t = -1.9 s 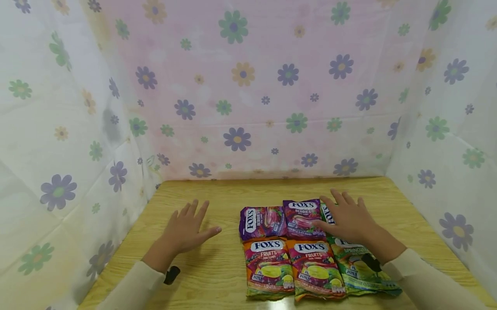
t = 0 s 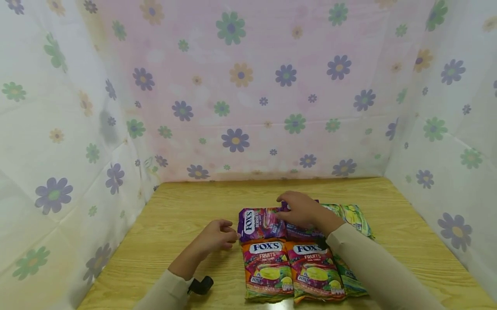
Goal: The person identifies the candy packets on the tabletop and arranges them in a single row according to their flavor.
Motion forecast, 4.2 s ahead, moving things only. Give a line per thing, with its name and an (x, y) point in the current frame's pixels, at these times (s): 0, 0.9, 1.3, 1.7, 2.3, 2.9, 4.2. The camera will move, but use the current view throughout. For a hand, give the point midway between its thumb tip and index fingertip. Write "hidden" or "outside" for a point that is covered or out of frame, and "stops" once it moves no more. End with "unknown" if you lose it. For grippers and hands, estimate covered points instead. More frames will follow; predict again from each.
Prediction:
purple Fox's Berries candy packet: (261, 224) (261, 224) (261, 223) (261, 224) (259, 223) (258, 221) (248, 211)
left hand: (231, 230) (236, 231) (238, 230) (236, 231) (236, 230) (234, 228) (222, 211)
right hand: (270, 208) (263, 209) (263, 213) (263, 213) (262, 212) (262, 210) (255, 204)

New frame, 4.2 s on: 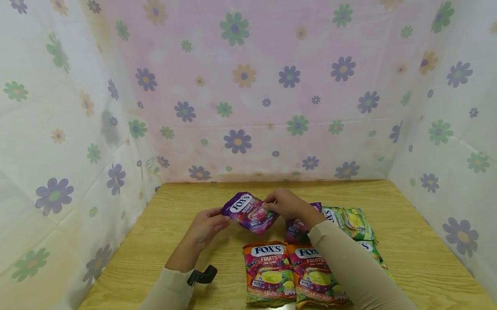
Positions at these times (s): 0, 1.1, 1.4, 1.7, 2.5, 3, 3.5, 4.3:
purple Fox's Berries candy packet: (250, 213) (236, 204) (231, 204) (225, 203) (209, 205) (199, 208) (193, 210) (185, 214)
left hand: (223, 212) (210, 198) (205, 196) (199, 195) (186, 198) (178, 203) (168, 204) (158, 208)
right hand: (257, 206) (246, 202) (240, 201) (235, 201) (218, 206) (210, 210) (203, 214) (194, 220)

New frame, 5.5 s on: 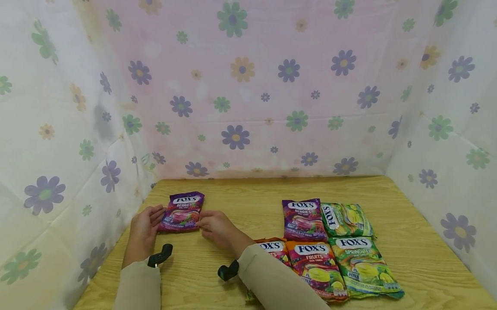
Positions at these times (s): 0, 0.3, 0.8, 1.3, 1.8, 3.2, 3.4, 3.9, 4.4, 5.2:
left hand: (152, 206) (152, 203) (154, 196) (159, 193) (169, 192) (216, 194) (224, 194) (242, 198) (257, 197) (266, 200)
right hand: (193, 218) (194, 216) (200, 208) (205, 202) (217, 199) (265, 196) (272, 194) (288, 188) (301, 186) (313, 193)

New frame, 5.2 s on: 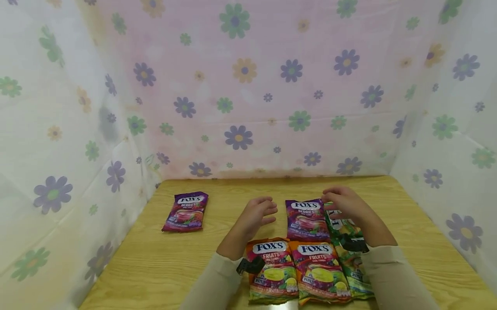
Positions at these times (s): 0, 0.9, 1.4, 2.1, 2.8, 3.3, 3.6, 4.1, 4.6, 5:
purple Fox's Berries candy packet: (307, 220) (307, 220) (307, 220) (307, 220) (307, 219) (307, 219) (307, 218) (306, 217) (304, 213) (303, 209)
left hand: (269, 200) (275, 207) (276, 209) (279, 211) (281, 211) (282, 210) (282, 210) (282, 209) (281, 208) (278, 205)
right hand: (316, 193) (321, 204) (320, 206) (318, 206) (318, 206) (317, 206) (316, 205) (315, 203) (314, 200) (312, 198)

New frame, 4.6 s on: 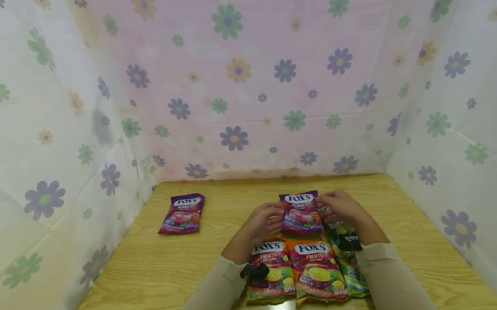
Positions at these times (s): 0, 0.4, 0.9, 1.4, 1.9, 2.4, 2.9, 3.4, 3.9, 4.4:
purple Fox's Berries candy packet: (301, 213) (299, 209) (295, 205) (290, 203) (284, 200) (278, 197) (271, 197) (262, 194) (254, 193) (247, 191)
left hand: (278, 208) (274, 205) (273, 202) (270, 198) (263, 194) (256, 191) (249, 189) (240, 188) (232, 187) (225, 184)
right hand: (310, 199) (308, 197) (305, 194) (302, 192) (295, 191) (290, 187) (283, 187) (274, 185) (266, 184) (259, 185)

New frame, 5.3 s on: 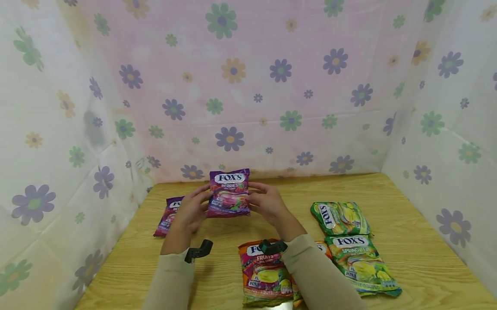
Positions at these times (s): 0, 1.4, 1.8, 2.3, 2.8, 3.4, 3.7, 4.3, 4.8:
purple Fox's Berries candy packet: (229, 193) (215, 205) (214, 208) (213, 210) stops
left hand: (207, 186) (190, 194) (188, 196) (186, 199) (185, 199) (184, 199) (183, 198) (188, 200) (204, 202)
right hand: (242, 189) (226, 200) (226, 203) (225, 205) stops

